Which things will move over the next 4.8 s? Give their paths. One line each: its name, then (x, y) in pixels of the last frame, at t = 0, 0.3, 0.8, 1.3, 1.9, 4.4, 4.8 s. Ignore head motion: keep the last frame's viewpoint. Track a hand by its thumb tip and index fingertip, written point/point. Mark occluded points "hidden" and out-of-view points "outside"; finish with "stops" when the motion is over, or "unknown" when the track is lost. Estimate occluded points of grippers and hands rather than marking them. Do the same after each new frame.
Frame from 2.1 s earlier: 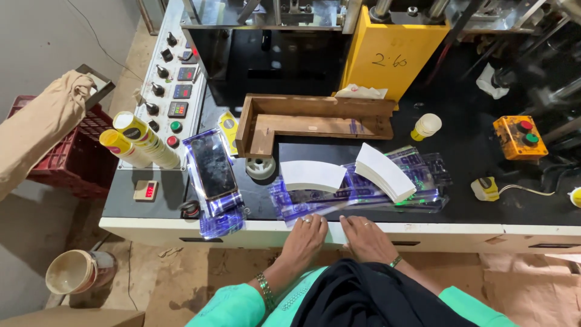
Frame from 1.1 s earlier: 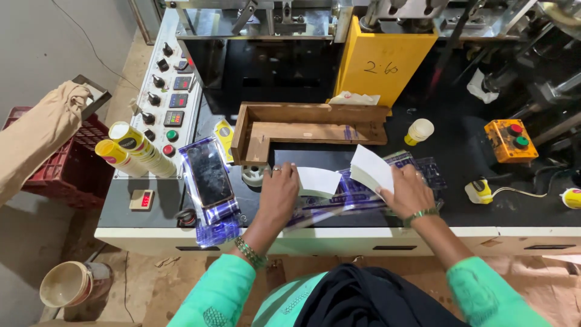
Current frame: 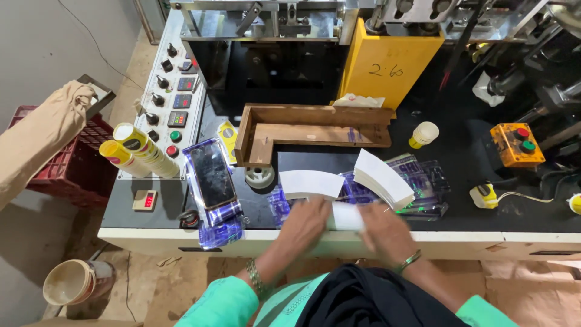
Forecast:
thick stack of white curved paper cup blanks: (383, 178) (383, 178) (383, 178) (383, 178) (383, 178) (404, 189) (474, 171)
thin bunch of white paper blanks: (346, 217) (379, 167) hidden hidden hidden hidden hidden
thin bunch of white paper blanks: hidden hidden (331, 212) (342, 229) hidden hidden hidden
left hand: (320, 218)/(325, 206) (293, 186)/(294, 168) (313, 222)/(310, 206) (322, 233)/(324, 227) (300, 198)/(302, 184) (376, 228)/(379, 194) (434, 203)/(425, 166)
right hand: (362, 233)/(360, 206) (382, 190)/(395, 167) (345, 226)/(342, 192) (359, 246)/(356, 224) (354, 205)/(366, 179) (388, 201)/(389, 180) (453, 201)/(482, 174)

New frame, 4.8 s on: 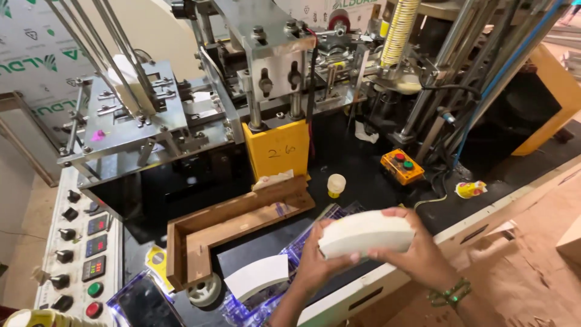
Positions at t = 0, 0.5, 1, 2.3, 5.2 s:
thick stack of white curved paper cup blanks: (366, 233) (372, 211) (364, 218) (350, 248) outside
left hand: (360, 262)/(340, 226) (366, 228)/(337, 202) (354, 232)/(332, 199) (334, 264)/(340, 223) outside
right hand: (373, 250)/(382, 215) (392, 273)/(422, 239) (399, 271)/(424, 236) (357, 265)/(357, 231) unknown

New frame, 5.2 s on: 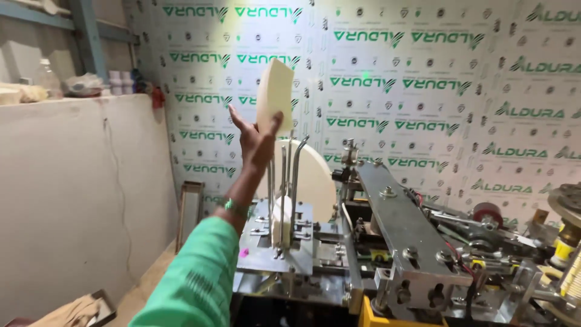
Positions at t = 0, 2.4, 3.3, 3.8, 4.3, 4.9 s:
thick stack of white curved paper cup blanks: (275, 97) (283, 184) (283, 184) hidden hidden hidden
left hand: (279, 119)/(229, 108) outside outside outside outside outside

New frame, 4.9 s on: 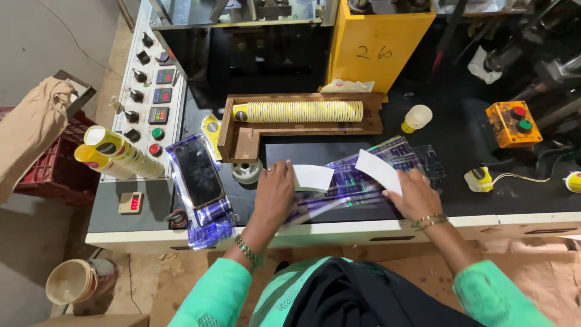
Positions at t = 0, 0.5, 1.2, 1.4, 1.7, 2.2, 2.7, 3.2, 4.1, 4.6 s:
left hand: (292, 195)/(290, 160) (294, 197)/(292, 180) (312, 218)/(314, 201) (288, 188)/(287, 170) (288, 193)/(288, 176) (315, 240)/(318, 223) (296, 195)/(293, 166) (295, 200)/(295, 186) (304, 191)/(307, 165) (303, 215)/(305, 195)
right hand: (382, 196)/(395, 177) (324, 199)/(319, 166) (364, 222)/(365, 199) (385, 197)/(398, 178) (333, 197)/(339, 162) (351, 241)/(345, 216) (383, 199)/(396, 182) (326, 205)/(326, 172) (384, 200)/(390, 178) (344, 218)/(346, 185)

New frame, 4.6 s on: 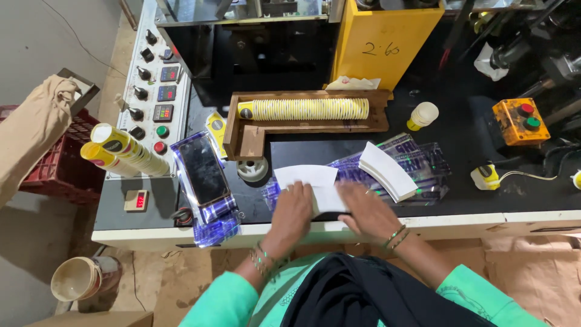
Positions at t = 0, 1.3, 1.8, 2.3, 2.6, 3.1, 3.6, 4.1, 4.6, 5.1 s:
left hand: (302, 211)/(304, 191) (295, 195)/(297, 179) (316, 232)/(318, 220) (296, 190)/(297, 159) (295, 195)/(291, 172) (314, 233)/(317, 216) (317, 208)/(320, 187) (295, 192)/(288, 172) (314, 222)/(311, 197) (324, 230)/(323, 221)
right hand: (343, 214)/(345, 181) (352, 202)/(358, 170) (352, 235)/(346, 211) (390, 191)/(401, 170) (383, 190)/(402, 162) (355, 242)/(347, 211) (372, 215)/(372, 193) (380, 188)/(397, 162) (349, 225)/(345, 193) (360, 231)/(354, 214)

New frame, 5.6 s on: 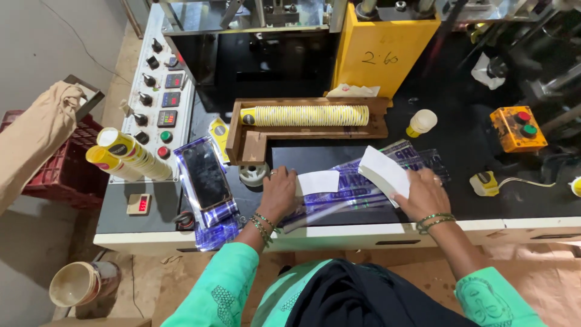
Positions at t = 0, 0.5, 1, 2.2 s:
stack of white curved paper cup blanks: (311, 183) (314, 183) (320, 202) (354, 223)
left hand: (299, 201)/(292, 171) (301, 194)/(293, 177) (304, 197)/(302, 194) (332, 230)/(333, 222)
right hand: (393, 197)/(406, 174) (335, 203)/(333, 177) (337, 212)/(330, 178) (367, 234)/(363, 217)

